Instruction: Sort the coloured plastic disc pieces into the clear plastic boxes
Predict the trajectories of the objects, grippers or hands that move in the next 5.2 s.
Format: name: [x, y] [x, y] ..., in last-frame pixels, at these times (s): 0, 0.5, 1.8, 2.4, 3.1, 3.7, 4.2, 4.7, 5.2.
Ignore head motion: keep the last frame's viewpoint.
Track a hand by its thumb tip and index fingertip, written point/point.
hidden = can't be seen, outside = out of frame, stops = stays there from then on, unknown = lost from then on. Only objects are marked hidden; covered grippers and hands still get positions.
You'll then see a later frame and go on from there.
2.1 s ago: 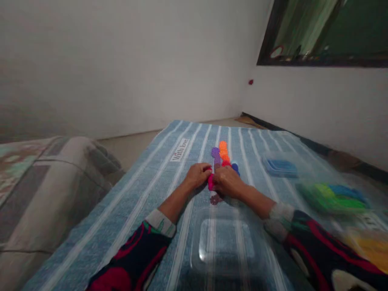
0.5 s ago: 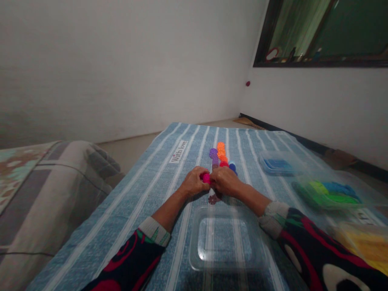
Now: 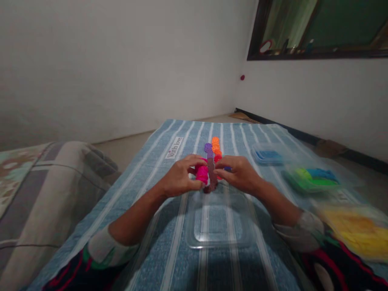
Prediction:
stack of pink discs: [202, 174] [221, 221] [224, 237] [210, 232] [209, 234] [209, 233] [209, 235] [215, 240] [222, 236]
left hand: [205, 184]/[211, 169] [223, 232]/[221, 224] [224, 232]/[215, 220] [192, 218]/[192, 210] [191, 215]/[194, 212] [190, 215]/[194, 211] [190, 215]/[194, 211] [191, 216]/[196, 213] [201, 230]/[202, 233]
right hand: [215, 171]/[215, 175] [238, 205]/[238, 210] [209, 219]/[200, 215] [205, 219]/[196, 219] [201, 218]/[194, 222] [204, 220]/[191, 219] [203, 223]/[189, 222] [198, 224]/[191, 223] [218, 217]/[210, 218]

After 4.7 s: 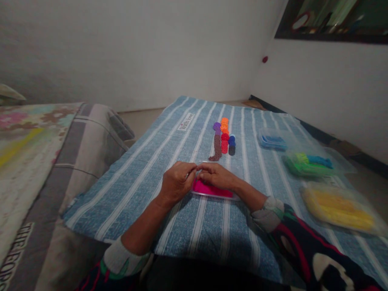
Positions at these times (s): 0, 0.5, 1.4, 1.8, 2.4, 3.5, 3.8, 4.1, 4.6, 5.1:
left hand: [194, 170]/[198, 170] [201, 183]/[201, 185] [201, 185]/[201, 189] [200, 186]/[202, 189] [201, 188]/[204, 189] [193, 179]/[202, 179] [190, 183]/[203, 177] [190, 176]/[200, 168] [194, 181]/[196, 183] [193, 181]/[199, 181]
right hand: [198, 178]/[194, 176] [215, 175]/[208, 175] [228, 185]/[217, 186] [226, 183]/[217, 183] [226, 185]/[218, 186] [205, 186]/[207, 187] [204, 185]/[203, 187] [202, 187]/[196, 184] [197, 189]/[202, 183] [195, 185]/[202, 183]

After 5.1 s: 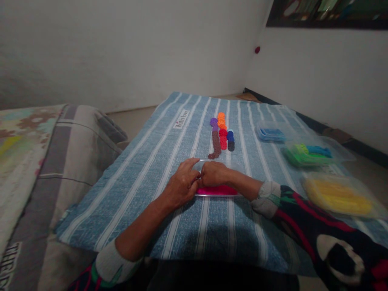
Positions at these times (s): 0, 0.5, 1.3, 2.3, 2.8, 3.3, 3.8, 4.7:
left hand: [194, 181]/[200, 180] [195, 182]/[196, 186] [196, 178]/[197, 179] [196, 188]/[199, 187] [199, 190]/[200, 190] [201, 189]/[200, 187] [198, 188]/[199, 182] [199, 177]/[199, 162]
right hand: [196, 185]/[203, 181] [199, 184]/[205, 183] [196, 181]/[200, 176] [196, 185]/[199, 179] [202, 184]/[208, 185] [204, 180]/[200, 179] [204, 179]/[198, 182] [206, 175]/[199, 177]

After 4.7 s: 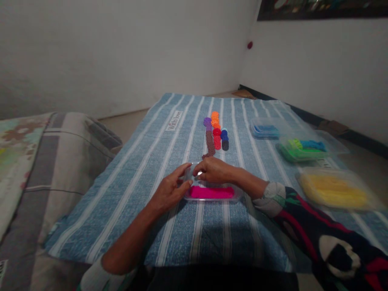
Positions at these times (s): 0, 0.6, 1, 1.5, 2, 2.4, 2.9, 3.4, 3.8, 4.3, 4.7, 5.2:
stack of pink discs: [212, 192] [210, 180] [211, 175] [211, 180] [231, 181] [237, 178] stops
clear plastic box: [213, 184] [211, 170] [212, 164] [212, 168] [232, 169] [238, 167] stops
left hand: [192, 181]/[192, 164] [188, 169]/[186, 154] [189, 162]/[189, 149] [192, 162]/[191, 151] [210, 165]/[211, 151] [212, 153]/[214, 151] [199, 156]/[199, 157] [203, 158]/[202, 159] [205, 156]/[205, 155] [205, 156]/[206, 151] [206, 154]/[207, 150] [198, 140]/[199, 141]
right hand: [200, 178]/[193, 180] [222, 150]/[219, 154] [229, 138]/[228, 141] [231, 137]/[230, 139] [241, 128]/[240, 134] [227, 136]/[225, 139] [228, 139]/[227, 139] [237, 133]/[236, 133] [232, 137]/[231, 136] [227, 141]/[225, 140] [218, 150]/[216, 149] [242, 130]/[241, 129]

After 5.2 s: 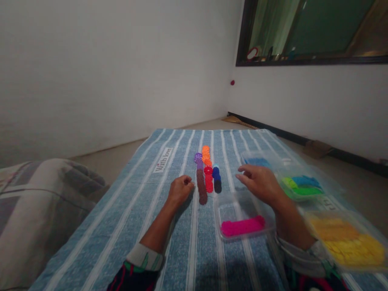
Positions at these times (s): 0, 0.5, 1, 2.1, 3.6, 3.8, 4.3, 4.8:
left hand: [192, 183]/[193, 184] [193, 169]/[196, 169] [199, 173]/[201, 172] [201, 173]/[201, 173] [200, 175]/[199, 176] [200, 175]/[199, 176] [200, 177]/[200, 178] [200, 180]/[204, 182]
right hand: [237, 175]/[236, 173] [206, 206]/[207, 203] [197, 207]/[201, 198] [200, 202]/[202, 195] [202, 196]/[202, 195] [202, 196]/[202, 194] [202, 194]/[201, 196] [201, 195]/[203, 193]

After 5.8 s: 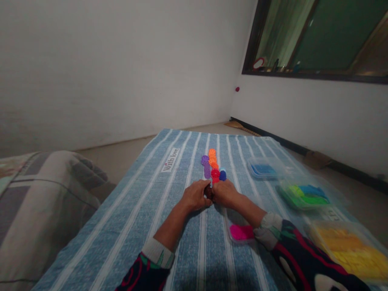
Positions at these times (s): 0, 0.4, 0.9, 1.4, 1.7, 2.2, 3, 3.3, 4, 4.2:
stack of brown discs: [208, 192] [211, 190] [209, 188] [225, 188] [241, 197] [249, 198] [247, 198] [248, 197] [250, 196] [245, 201]
left hand: [209, 203]/[211, 188] [210, 199]/[214, 190] [209, 196]/[212, 181] [224, 198]/[229, 181] [240, 208]/[245, 191] [251, 208]/[248, 196] [246, 210]/[245, 191] [250, 209]/[246, 187] [257, 209]/[245, 189] [248, 212]/[248, 200]
right hand: [211, 197]/[213, 196] [213, 192]/[214, 192] [213, 191]/[215, 189] [231, 197]/[230, 190] [247, 209]/[237, 193] [249, 208]/[241, 203] [240, 205]/[233, 197] [242, 200]/[236, 197] [245, 203]/[242, 202] [247, 210]/[241, 208]

